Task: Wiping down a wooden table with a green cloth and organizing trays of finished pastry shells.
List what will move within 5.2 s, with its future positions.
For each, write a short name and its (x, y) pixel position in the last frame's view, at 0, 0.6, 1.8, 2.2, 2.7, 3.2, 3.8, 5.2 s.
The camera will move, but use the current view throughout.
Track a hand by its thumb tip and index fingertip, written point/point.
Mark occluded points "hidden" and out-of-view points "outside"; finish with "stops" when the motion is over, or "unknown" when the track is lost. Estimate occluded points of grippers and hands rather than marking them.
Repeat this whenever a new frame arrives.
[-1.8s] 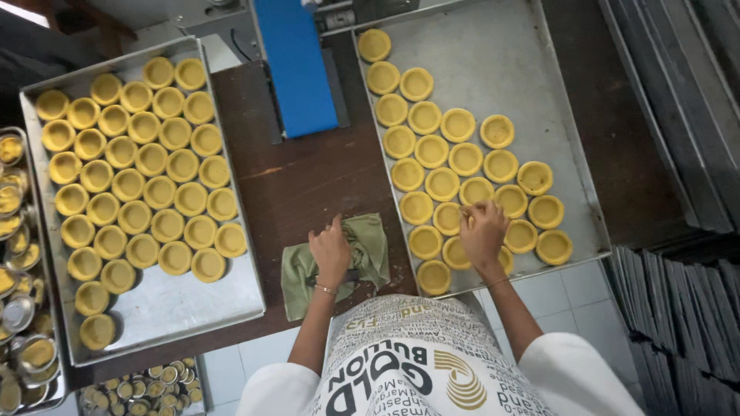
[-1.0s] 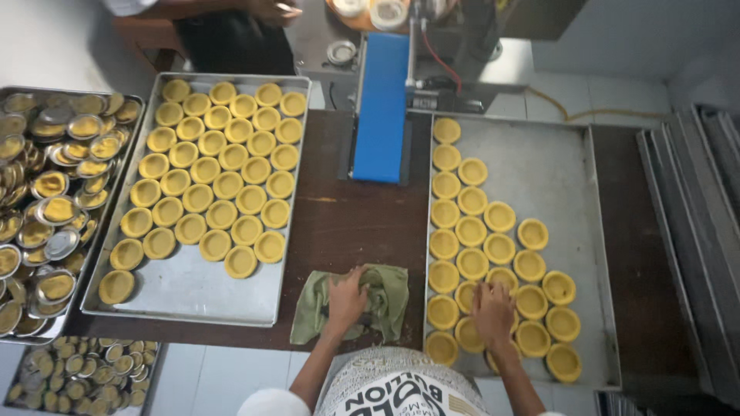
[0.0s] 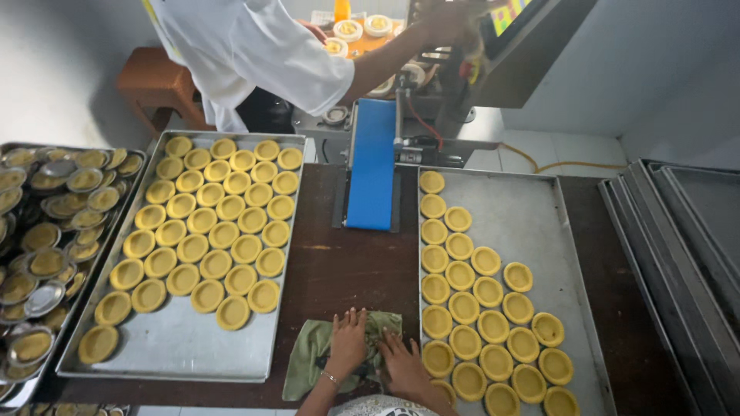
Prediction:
left hand: (364, 342)/(366, 312) (365, 341)/(366, 311) (367, 341)/(366, 312) (368, 343)/(367, 312) (366, 342)/(366, 311) (375, 310)/(369, 294) (337, 233)/(354, 223) (359, 214)/(358, 223)

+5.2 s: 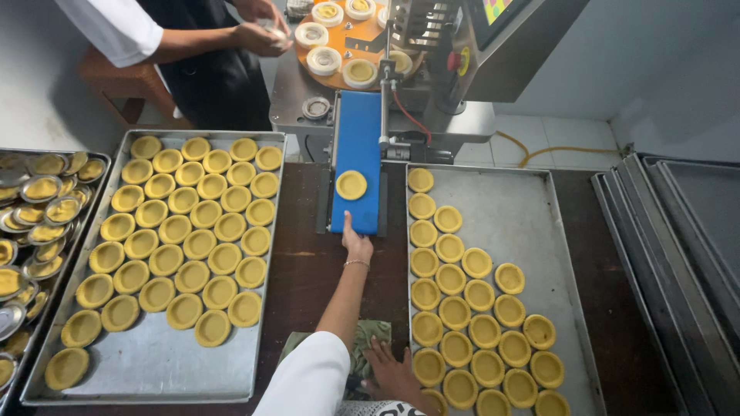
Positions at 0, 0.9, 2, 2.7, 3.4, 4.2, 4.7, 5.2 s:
yellow pastry shell: (350, 185) (391, 300) (397, 354) (552, 330) (537, 294) stops
yellow pastry shell: hidden hidden hidden hidden hidden (340, 186) (340, 186) (391, 307)
left hand: (347, 214)/(346, 223) (399, 306)/(394, 292) (397, 383)/(402, 348) (515, 323)/(517, 301) (470, 304)/(469, 290) (356, 212)/(349, 222) (348, 198)/(338, 246) (389, 302)/(387, 294)
right hand: (362, 387)/(365, 357) (388, 330)/(437, 289) (376, 388)/(397, 329) (561, 315)/(558, 319) (525, 322)/(532, 303) (484, 376)/(490, 366) (480, 407)/(485, 395) (423, 365)/(440, 341)

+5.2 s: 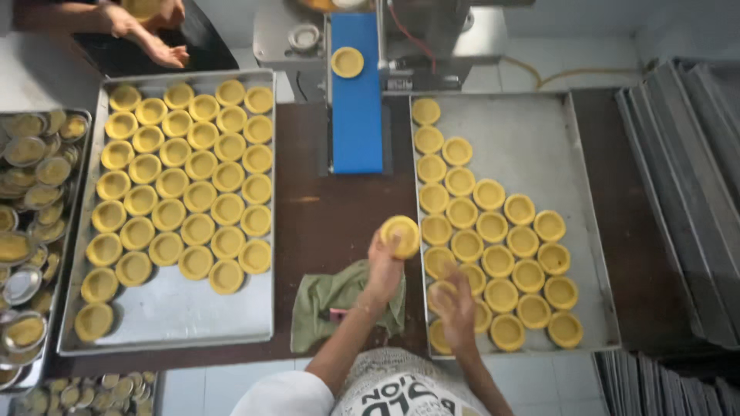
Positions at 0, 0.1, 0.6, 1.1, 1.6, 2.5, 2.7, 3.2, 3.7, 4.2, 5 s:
yellow pastry shell: (399, 237) (442, 259) (558, 274) (568, 293) (594, 305) (585, 305) stops
yellow pastry shell: (347, 62) (347, 62) (347, 62) (347, 62) (347, 62) (361, 229) (390, 274) (428, 290) (506, 271) (587, 265) (575, 269)
left hand: (397, 240)/(395, 233) (437, 265)/(426, 249) (489, 300)/(475, 269) (525, 311)/(507, 288) (442, 281)/(432, 265) (353, 231)/(349, 226) (400, 279)/(395, 263) (431, 292)/(422, 269) (494, 285)/(483, 266) (539, 272)/(546, 255) (341, 205)/(323, 211)
right hand: (435, 298)/(451, 274) (429, 283)/(461, 244) (484, 300)/(485, 260) (525, 304)/(505, 276) (580, 283)/(576, 288) (443, 301)/(442, 293) (375, 300)/(416, 250) (416, 305)/(438, 266) (483, 301)/(498, 256) (579, 253)/(573, 254) (547, 287)/(552, 275)

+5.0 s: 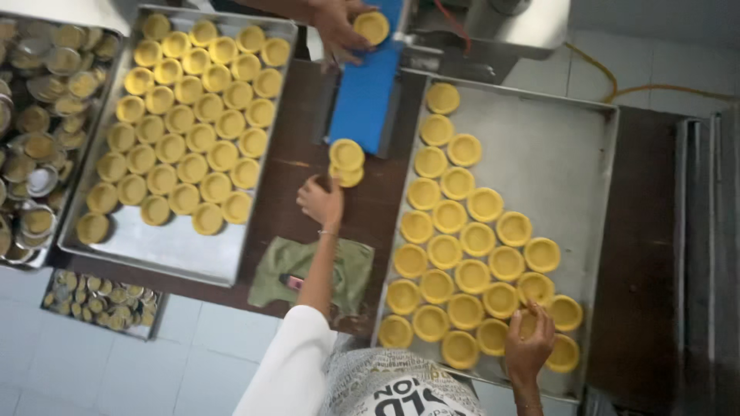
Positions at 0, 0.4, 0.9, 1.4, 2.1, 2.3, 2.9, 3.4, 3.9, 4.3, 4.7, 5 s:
yellow pastry shell: (346, 173) (350, 220) (376, 275) (444, 322) (567, 269) (565, 277) stops
yellow pastry shell: (346, 155) (346, 155) (346, 155) (346, 155) (346, 155) (346, 155) (361, 259) (364, 290) (423, 324) (546, 224) (541, 217) (540, 217)
left hand: (336, 181)/(318, 182) (347, 233)/(354, 222) (375, 291)/(388, 277) (452, 341)/(458, 308) (401, 264)/(393, 246) (351, 201)/(327, 195) (372, 266)/(375, 256) (367, 305)/(377, 275) (427, 336)/(439, 319) (443, 266)/(440, 247) (342, 220)/(330, 213) (342, 179)/(318, 173)
right hand: (523, 320)/(532, 309) (405, 290)/(415, 281) (357, 289)/(395, 256) (452, 307)/(454, 294) (578, 279)/(587, 273) (542, 295)/(554, 287) (353, 273)/(386, 247) (348, 296)/(386, 273) (419, 304)/(427, 285) (563, 205)/(553, 207) (520, 239)/(532, 229) (491, 267)/(507, 252)

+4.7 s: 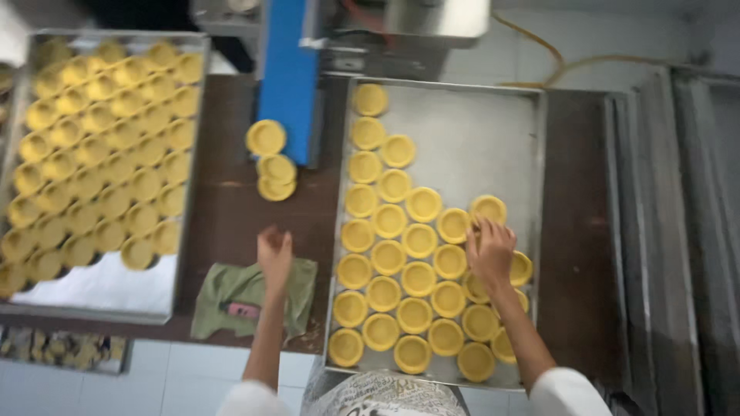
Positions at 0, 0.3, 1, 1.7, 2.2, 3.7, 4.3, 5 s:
yellow pastry shell: (276, 187) (275, 188) (277, 326) (423, 326) (514, 227) (506, 233) stops
yellow pastry shell: (276, 169) (276, 169) (276, 169) (276, 169) (276, 169) (305, 319) (401, 279) (421, 167)
left hand: (288, 238)/(275, 232) (284, 194)/(258, 191) (307, 341)/(313, 306) (425, 316)/(420, 288) (478, 236)/(483, 230) (324, 317)/(334, 301) (401, 295)/(405, 269) (273, 213)/(257, 214)
right hand: (469, 236)/(480, 225) (442, 269)/(455, 253) (287, 300)/(327, 259) (432, 298)/(423, 294) (532, 216)/(528, 215) (301, 297)/(332, 260) (385, 291)/(400, 258) (434, 156)/(446, 150)

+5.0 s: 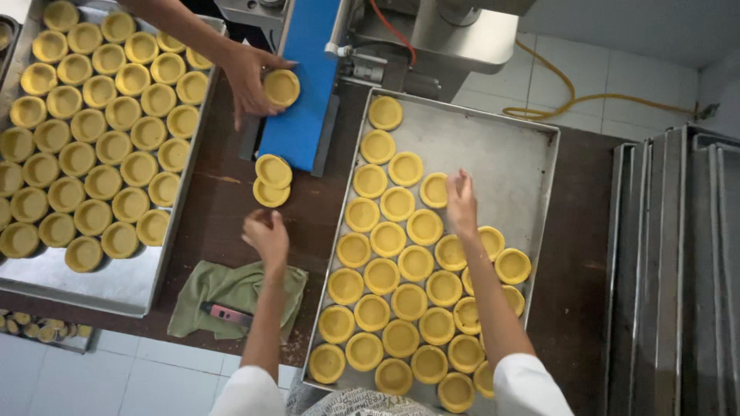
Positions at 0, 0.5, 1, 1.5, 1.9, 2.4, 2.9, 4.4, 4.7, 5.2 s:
yellow pastry shell: (271, 192) (281, 228) (259, 307) (329, 324) (451, 250) (469, 209) (457, 219) stops
yellow pastry shell: (273, 171) (273, 171) (273, 171) (273, 171) (273, 171) (273, 171) (281, 255) (432, 136) (418, 134) (387, 139)
left hand: (278, 215)/(261, 214) (282, 234)/(275, 225) (281, 314)/(277, 297) (338, 345)/(349, 313) (343, 261)/(338, 245) (251, 201)/(223, 199) (289, 251)/(287, 246) (348, 294)/(349, 281) (323, 288)/(323, 277) (271, 263)/(270, 250)
right hand: (451, 181)/(463, 175) (367, 258)/(377, 244) (242, 331)/(287, 275) (308, 345)/(328, 306) (461, 230)/(464, 228) (452, 226)/(461, 219) (302, 314)/(328, 287) (446, 123)/(441, 124) (392, 163)/(403, 133) (304, 265)/(322, 232)

